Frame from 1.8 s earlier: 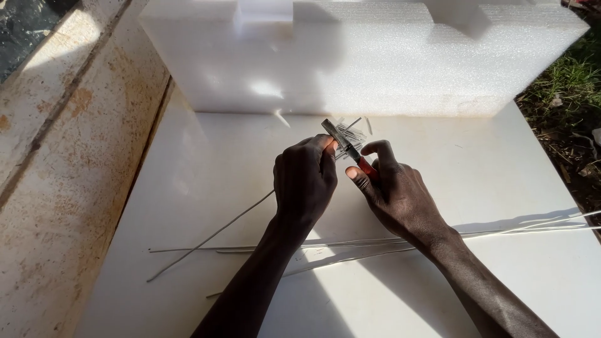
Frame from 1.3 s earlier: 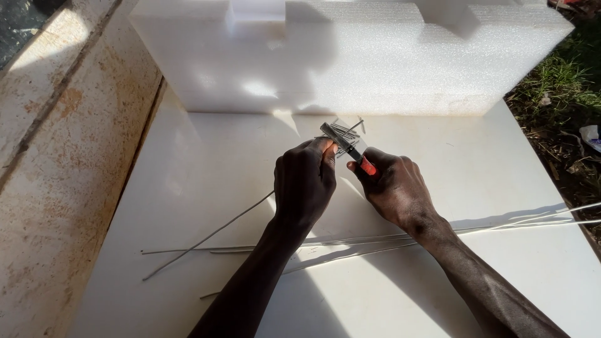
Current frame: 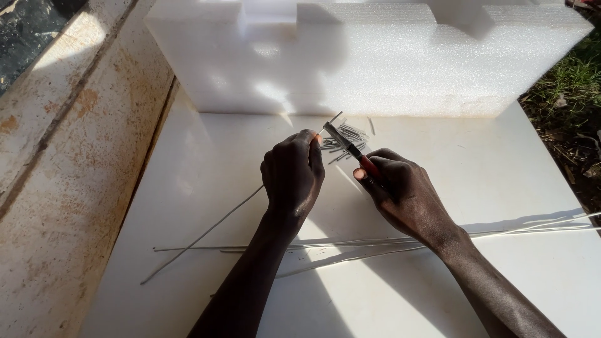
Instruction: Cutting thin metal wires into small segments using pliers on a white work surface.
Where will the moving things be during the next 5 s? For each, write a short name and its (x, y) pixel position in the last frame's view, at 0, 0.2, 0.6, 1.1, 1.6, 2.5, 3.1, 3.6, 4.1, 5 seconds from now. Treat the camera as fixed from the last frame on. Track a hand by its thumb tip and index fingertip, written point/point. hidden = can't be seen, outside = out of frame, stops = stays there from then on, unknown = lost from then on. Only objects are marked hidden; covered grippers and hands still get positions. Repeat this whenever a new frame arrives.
red-handled pliers: (358, 154) (355, 156) (353, 168) (354, 162) (369, 168) (364, 165) (383, 145) (355, 160) (359, 156) (355, 155)
thin metal wire: (244, 201) (244, 201) (242, 200) (242, 202) (243, 202) (244, 199) (244, 198) (250, 198) (260, 190) (270, 195)
left hand: (313, 141)/(315, 139) (314, 141)/(317, 137) (314, 139)/(317, 139) (314, 143)/(318, 142) (317, 142)/(321, 141) (320, 146)/(321, 135) (315, 145)/(313, 138) (313, 144)/(316, 140) (319, 142)/(323, 140) (329, 146)/(334, 146)
right hand: (359, 171)/(366, 189) (359, 172)/(367, 189) (356, 164)/(364, 194) (350, 173)/(357, 198) (366, 164)/(358, 186) (373, 156)/(351, 179) (378, 156)/(367, 166) (353, 175)/(359, 189) (358, 170)/(369, 188) (354, 172)/(369, 176)

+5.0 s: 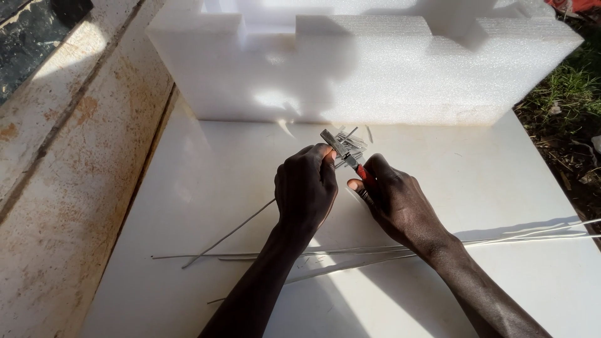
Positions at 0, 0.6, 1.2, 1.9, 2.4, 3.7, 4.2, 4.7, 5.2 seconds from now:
red-handled pliers: (354, 163) (358, 163) (356, 164) (356, 165) (355, 166) (369, 173) (373, 167) (375, 165) (359, 166)
thin metal wire: (269, 204) (274, 205) (273, 204) (260, 201) (260, 199) (258, 202) (257, 203) (257, 200) (259, 198)
left hand: (328, 155)/(333, 155) (335, 159)/(339, 158) (331, 160)/(334, 157) (313, 150)/(315, 148) (312, 150)/(317, 151) (318, 154)/(319, 154) (316, 155)/(318, 154) (315, 153)/(314, 146) (314, 151)/(314, 157)
right hand: (353, 181)/(368, 184) (350, 173)/(370, 187) (359, 178)/(375, 192) (361, 178)/(372, 197) (361, 184)/(368, 199) (373, 170)/(357, 190) (379, 161)/(357, 179) (371, 170)/(361, 182) (354, 181)/(353, 195)

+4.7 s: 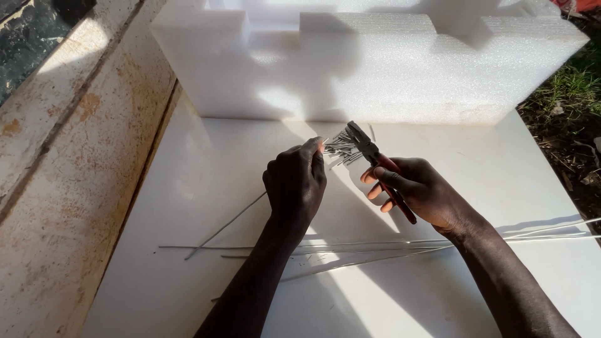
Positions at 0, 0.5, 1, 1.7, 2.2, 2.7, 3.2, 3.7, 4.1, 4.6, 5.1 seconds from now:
red-handled pliers: (377, 163) (361, 164) (358, 168) (356, 163) (357, 165) (352, 167) (351, 163) (355, 164) stops
thin metal wire: (259, 197) (261, 195) (262, 196) (267, 195) (268, 196) (264, 194) (270, 199) (276, 200) stops
left hand: (317, 150)/(316, 144) (316, 149)/(316, 154) (316, 149)/(318, 157) (323, 150)/(324, 147) (323, 151)/(324, 151) (315, 148)/(317, 145) (324, 151)/(326, 149) (331, 154)/(334, 152) stops
right hand: (374, 168)/(363, 180) (357, 179)/(355, 193) (351, 175)/(359, 202) (354, 177)/(362, 197) (354, 174)/(366, 201) (354, 178)/(366, 201) (350, 178)/(361, 195) (354, 179)/(368, 192) (357, 176)/(362, 185) (351, 162)/(366, 184) (355, 178)/(368, 168)

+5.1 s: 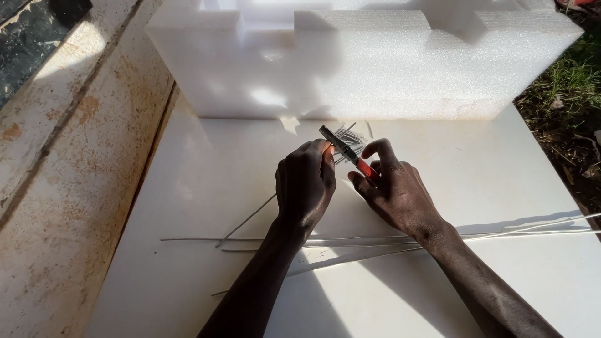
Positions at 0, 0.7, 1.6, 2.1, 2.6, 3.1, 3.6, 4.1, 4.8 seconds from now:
red-handled pliers: (354, 158) (355, 154) (354, 159) (356, 156) (373, 152) (375, 148) (394, 142) (389, 127) (384, 133)
thin metal wire: (274, 195) (262, 193) (263, 192) (260, 195) (263, 194) stops
short wire segment: hidden hidden hidden (337, 118) (359, 122) (366, 137) (372, 151) (377, 152) (379, 151)
left hand: (328, 150)/(331, 151) (312, 144)/(314, 142) (312, 144)/(317, 146) (308, 146)/(310, 146) (316, 149)/(316, 147) (317, 151)/(315, 145) (317, 154)/(316, 147) (319, 155)/(318, 148) (324, 156)/(322, 147)
right hand: (352, 175)/(364, 164) (357, 171)/(367, 187) (357, 173)/(371, 193) (361, 171)/(369, 183) (374, 169)/(389, 181) (374, 168)/(386, 166) (395, 160)/(402, 168) (391, 154)/(384, 142) (393, 160)/(382, 151)

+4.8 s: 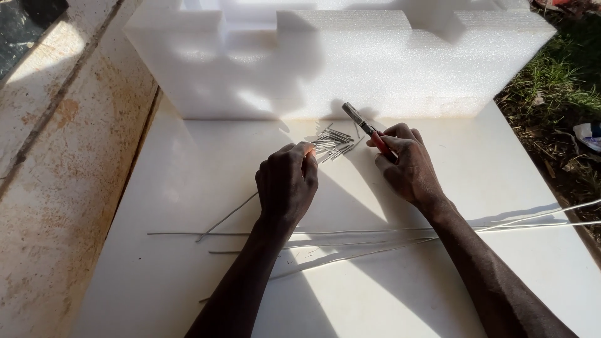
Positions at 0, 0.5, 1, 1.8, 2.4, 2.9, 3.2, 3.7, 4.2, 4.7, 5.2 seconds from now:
red-handled pliers: (370, 131) (378, 137) (367, 133) (357, 129) (349, 151) (346, 151) (345, 151) (332, 155) (336, 154) (337, 155) (342, 154)
thin metal wire: (254, 195) (253, 196) (254, 195) (256, 195) (247, 194) (250, 194) (254, 197) (259, 200) (261, 200) (263, 201) (267, 203)
left hand: (311, 155)/(309, 146) (310, 154)/(307, 146) (311, 156)/(308, 150) (312, 155)/(310, 148) (297, 145)/(296, 137) (301, 146)/(305, 147) (301, 146)/(307, 144) (307, 148)/(314, 148) (311, 147)/(316, 152) (313, 146)/(319, 149) (318, 149)/(324, 150)
right hand: (380, 158)/(368, 149) (385, 160)/(381, 160) (373, 157)/(367, 151) (364, 153)/(357, 141) (358, 169)/(358, 175) (350, 167)/(357, 180) (346, 165)/(355, 180) (331, 172)/(343, 186) (337, 171)/(350, 172) (340, 173)/(348, 179) (341, 165)/(352, 175)

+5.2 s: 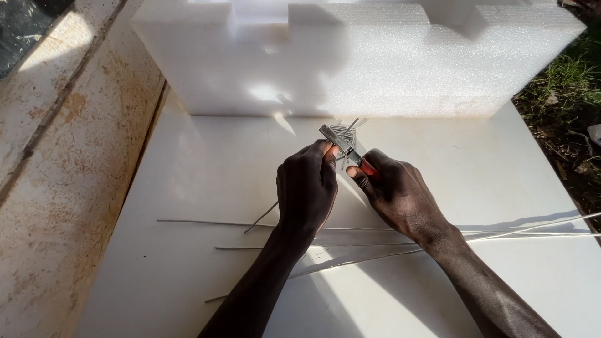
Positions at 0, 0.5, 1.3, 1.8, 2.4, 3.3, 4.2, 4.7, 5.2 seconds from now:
red-handled pliers: (353, 155) (353, 154) (357, 151) (351, 170) (371, 151) (405, 131) (397, 153) (390, 158) (353, 154)
thin metal wire: (276, 204) (275, 203) (258, 199) (260, 196) (257, 194) (261, 193) (259, 189) (260, 188) (258, 204)
short wire segment: hidden hidden hidden hidden (349, 118) (374, 144) (363, 150) (352, 148) hidden
left hand: (330, 150)/(335, 150) (330, 152)/(334, 151) (309, 145)/(310, 140) (310, 141)/(313, 138) (311, 149)/(312, 146) (313, 157)/(313, 148) (312, 157)/(315, 142) (313, 156)/(314, 147) (306, 142)/(306, 138)
right hand: (353, 167)/(363, 177) (360, 167)/(366, 174) (357, 165)/(366, 181) (353, 166)/(367, 194) (369, 166)/(384, 179) (400, 146)/(404, 165) (402, 166)/(409, 189) (394, 171)/(405, 192) (363, 176)/(359, 184)

